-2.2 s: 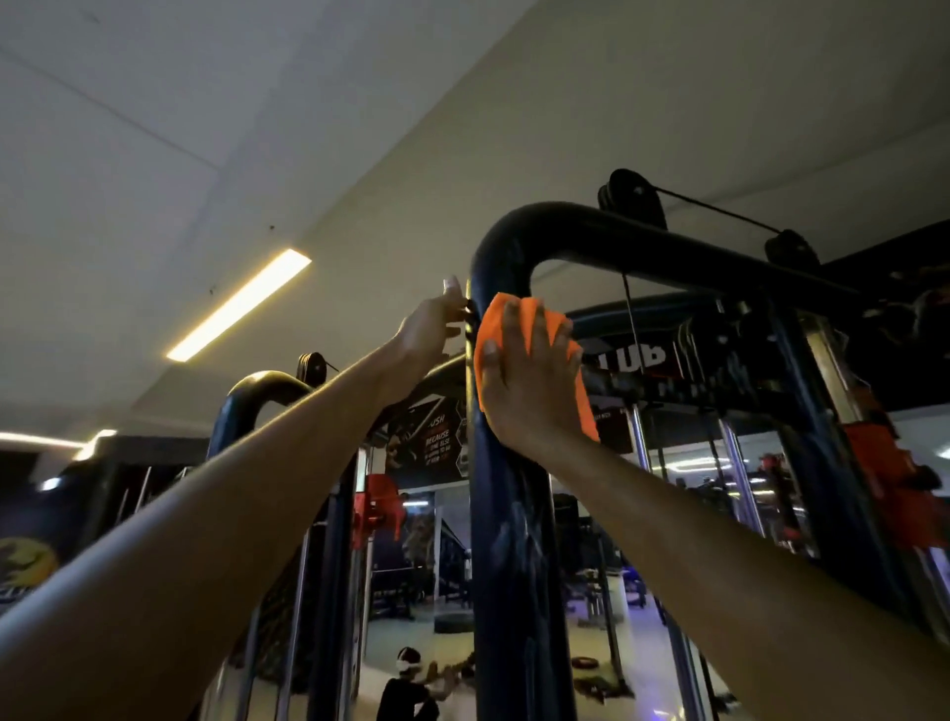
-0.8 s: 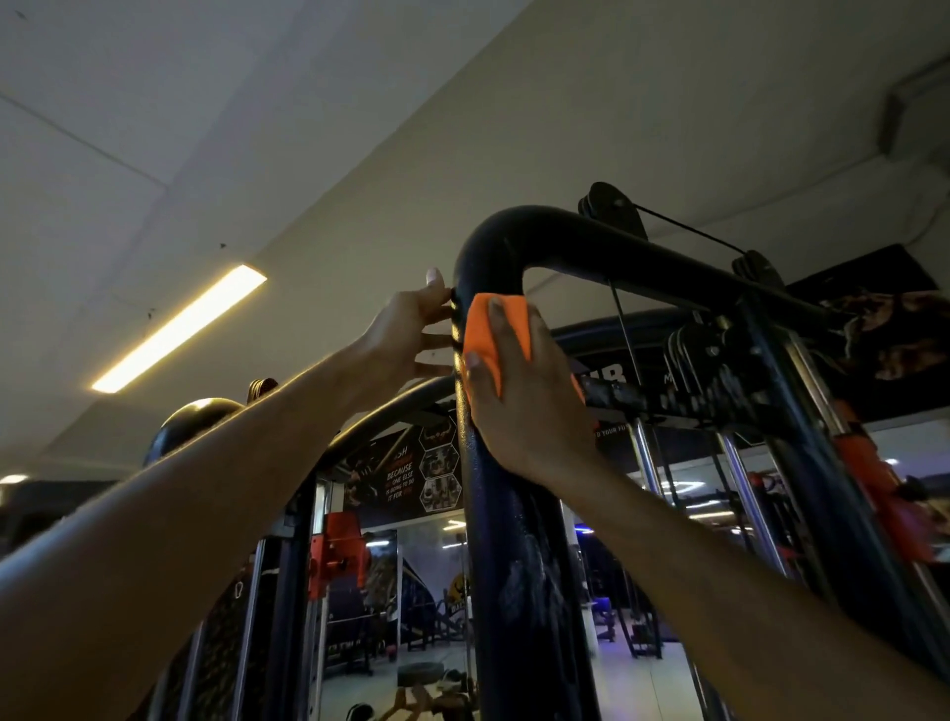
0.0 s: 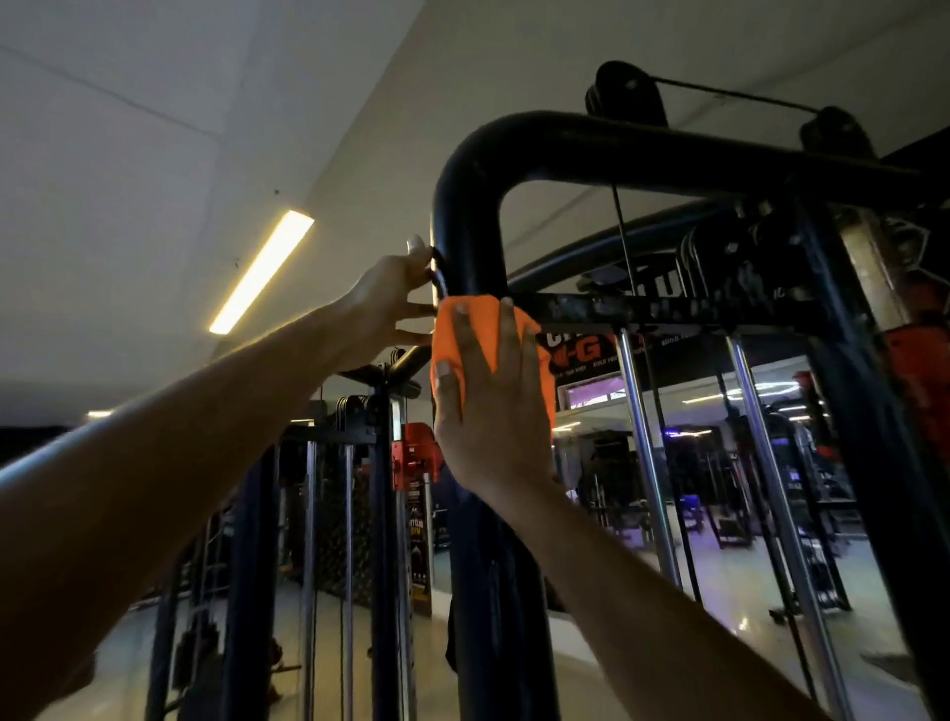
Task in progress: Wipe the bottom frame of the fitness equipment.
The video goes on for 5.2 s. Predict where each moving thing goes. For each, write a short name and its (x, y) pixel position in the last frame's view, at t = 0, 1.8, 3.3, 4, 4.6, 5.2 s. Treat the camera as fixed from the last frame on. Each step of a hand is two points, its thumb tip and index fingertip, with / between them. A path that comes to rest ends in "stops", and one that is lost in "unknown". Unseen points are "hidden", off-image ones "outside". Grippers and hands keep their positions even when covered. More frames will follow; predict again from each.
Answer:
orange cleaning cloth: (490, 349) (480, 570) outside outside outside outside
left hand: (430, 258)/(447, 265) (440, 388)/(451, 392) (457, 545)/(454, 512) (460, 658)/(458, 619) outside/(466, 711) outside
right hand: (446, 365)/(470, 302) (449, 599)/(476, 518) outside/(509, 718) outside outside outside

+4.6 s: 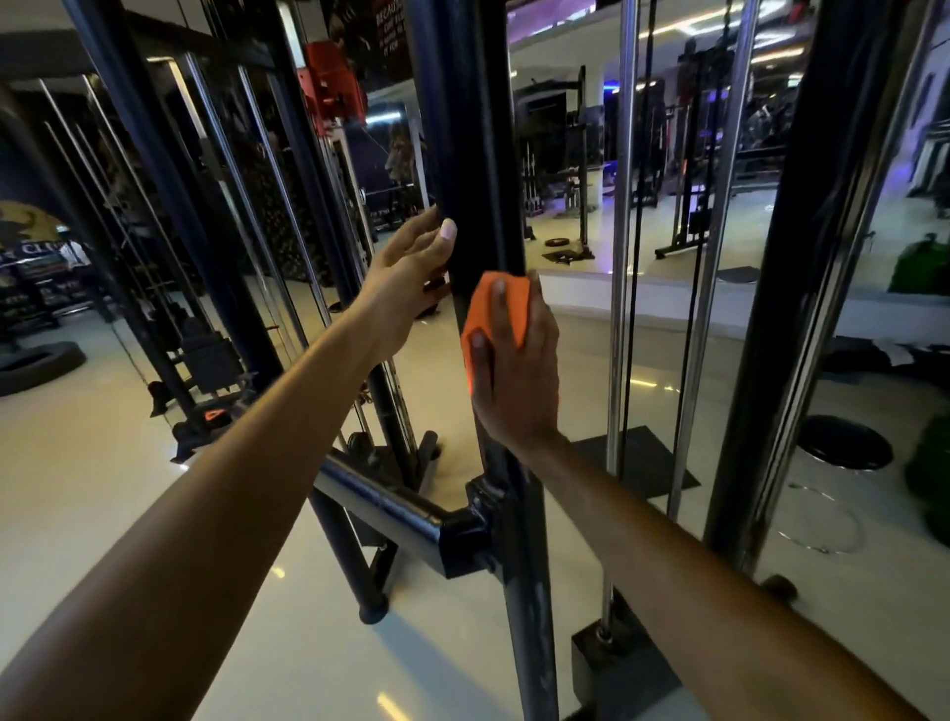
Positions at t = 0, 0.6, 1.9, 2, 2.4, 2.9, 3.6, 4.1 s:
orange cleaning cloth: (499, 315) (507, 387) (528, 488) (536, 518) (534, 515) (535, 552) (549, 589) (536, 603)
left hand: (454, 231)/(445, 212) (475, 345)/(464, 323) (505, 466)/(473, 434) (510, 484)/(472, 445) (517, 546)/(489, 490) (520, 595)/(500, 551) (511, 594)/(504, 564) (519, 601)/(518, 576)
right hand: (476, 335)/(508, 282) (489, 405)/(518, 353) (517, 506)/(534, 465) (522, 533)/(542, 486) (522, 535)/(531, 491) (515, 575)/(538, 531) (529, 601)/(540, 562) (526, 611)/(540, 579)

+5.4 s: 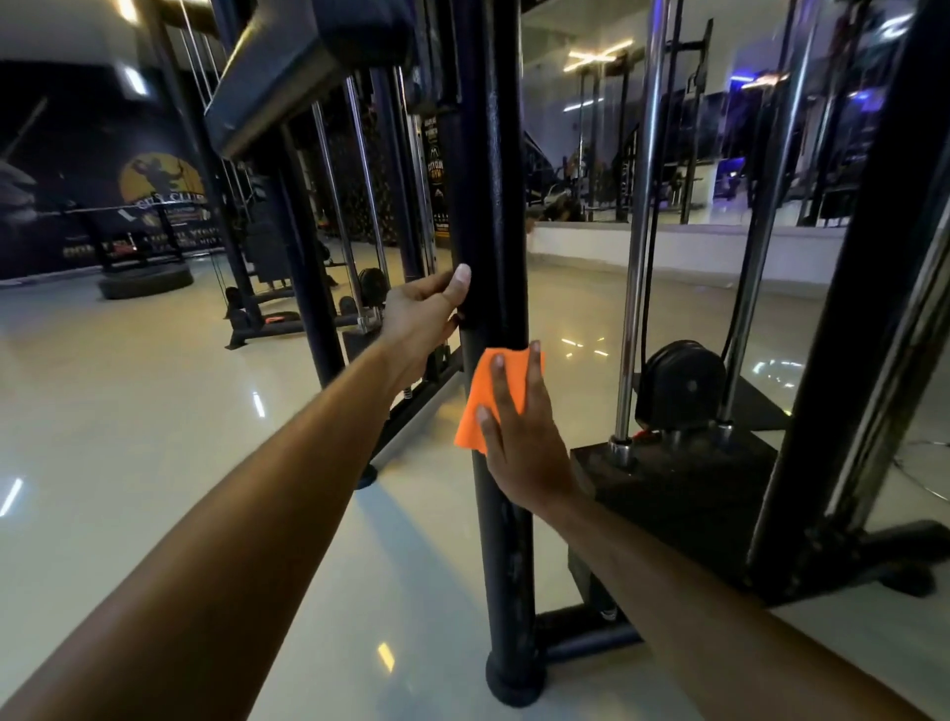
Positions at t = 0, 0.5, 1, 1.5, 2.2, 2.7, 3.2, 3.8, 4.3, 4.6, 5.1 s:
orange cleaning cloth: (497, 394) (501, 443) (507, 484) (508, 507) (506, 498) (516, 533) (513, 557) (503, 565) (507, 586) (509, 616) (514, 639)
left hand: (467, 274)/(469, 276) (472, 337)/(468, 327) (480, 383)/(477, 382) (476, 408)/(495, 417) (479, 428)/(495, 429) (470, 498)/(478, 481) (479, 517)/(480, 498) (479, 532)/(485, 525) (483, 556)/(485, 539) (486, 579)/(488, 565) (486, 588)/(490, 575)
right hand: (485, 410)/(505, 355) (486, 461)/(509, 410) (491, 506)/(505, 455) (491, 520)/(515, 476) (493, 509)/(514, 464) (487, 549)/(511, 509) (486, 573)/(509, 532) (489, 577)/(516, 541) (493, 601)/(520, 560) (497, 631)/(515, 592) (500, 657)/(518, 616)

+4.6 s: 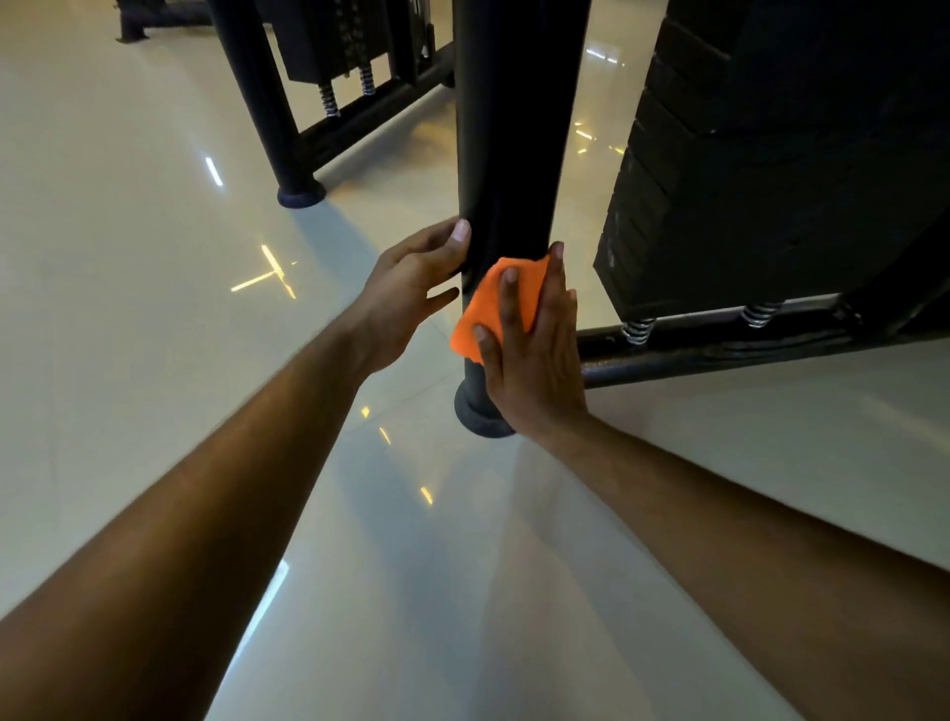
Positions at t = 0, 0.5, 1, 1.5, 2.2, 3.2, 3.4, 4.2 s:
orange cleaning cloth: (500, 303) (503, 343) (511, 366) (541, 369) (535, 355) (540, 368) (575, 366) (563, 364)
left hand: (466, 229)/(471, 221) (465, 256)/(473, 252) (468, 296)/(475, 289) (477, 315)/(484, 309) (496, 346)/(482, 310) (509, 364)/(479, 322) (510, 367)/(475, 324) (512, 366)/(473, 327)
right hand: (477, 327)/(516, 263) (479, 368)/(513, 311) (493, 388)/(515, 340) (527, 397)/(536, 348) (516, 356)/(555, 321) (522, 377)/(549, 328) (565, 375)/(571, 331) (545, 372)/(543, 331)

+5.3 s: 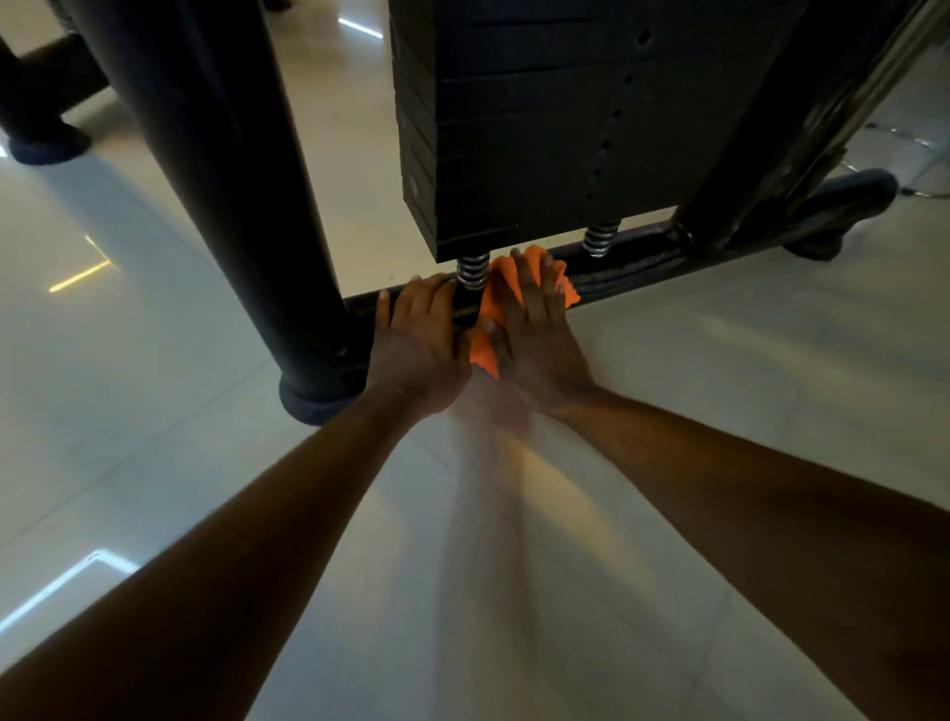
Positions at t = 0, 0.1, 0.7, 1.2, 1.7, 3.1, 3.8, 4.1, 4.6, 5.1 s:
orange cleaning cloth: (517, 297) (523, 302) (555, 283) (578, 313) (618, 282) (665, 261) (666, 249) (737, 269) (778, 232) (759, 225)
left hand: (472, 327)/(453, 287) (474, 332)/(451, 281) (471, 301)/(446, 273) (506, 349)/(483, 324) (589, 279)/(561, 245) (581, 288)/(563, 251) (600, 296)/(564, 259) (685, 305)/(656, 274) (716, 242)/(682, 216) (704, 251)/(660, 220)
right hand: (487, 317)/(504, 263) (509, 313)/(521, 261) (524, 291)/(530, 252) (574, 309)/(567, 268) (605, 280)/(623, 237) (663, 266)/(651, 230) (661, 275)/(642, 233) (736, 274)/(701, 244) (776, 225)/(760, 203) (742, 228)/(728, 215)

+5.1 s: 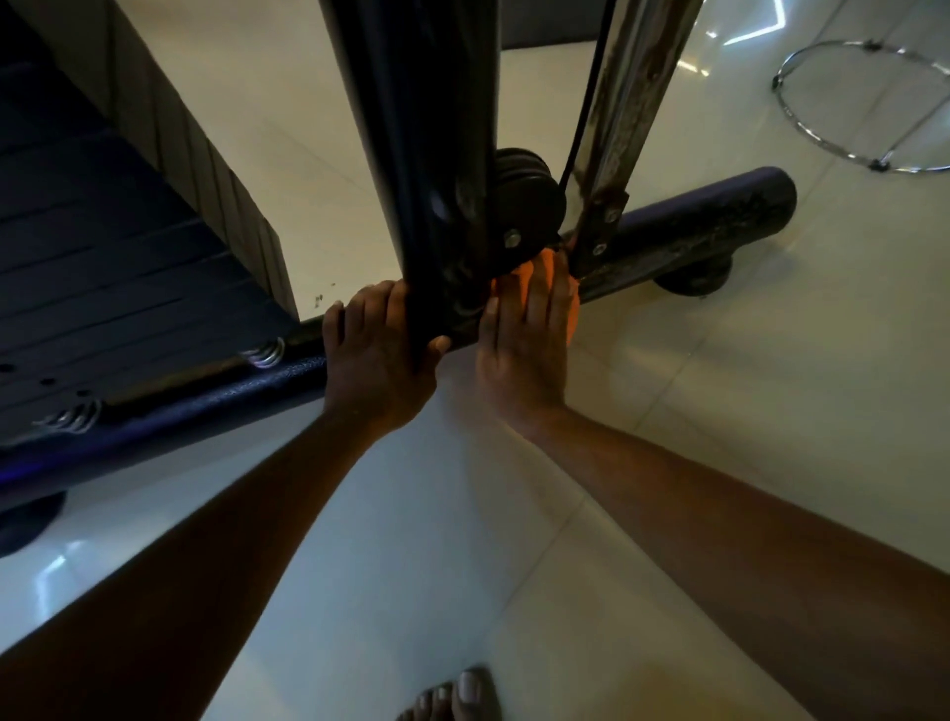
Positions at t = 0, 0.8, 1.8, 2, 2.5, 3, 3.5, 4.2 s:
orange cleaning cloth: (537, 290) (542, 317) (632, 267) (631, 264) (657, 247) (661, 244) (698, 236) (742, 225)
left hand: (442, 337)/(397, 288) (457, 366)/(398, 304) (555, 297)/(556, 233) (546, 312)/(546, 228) (569, 295)/(541, 233) (597, 287)/(540, 236) (631, 370)/(597, 315) (694, 235)/(678, 194)
right hand: (498, 303)/(509, 269) (539, 328)/(514, 285) (608, 290)/(627, 229) (600, 288)/(632, 228) (618, 261)/(629, 213) (621, 271)/(617, 226) (688, 238)/(678, 197) (737, 215)/(720, 188)

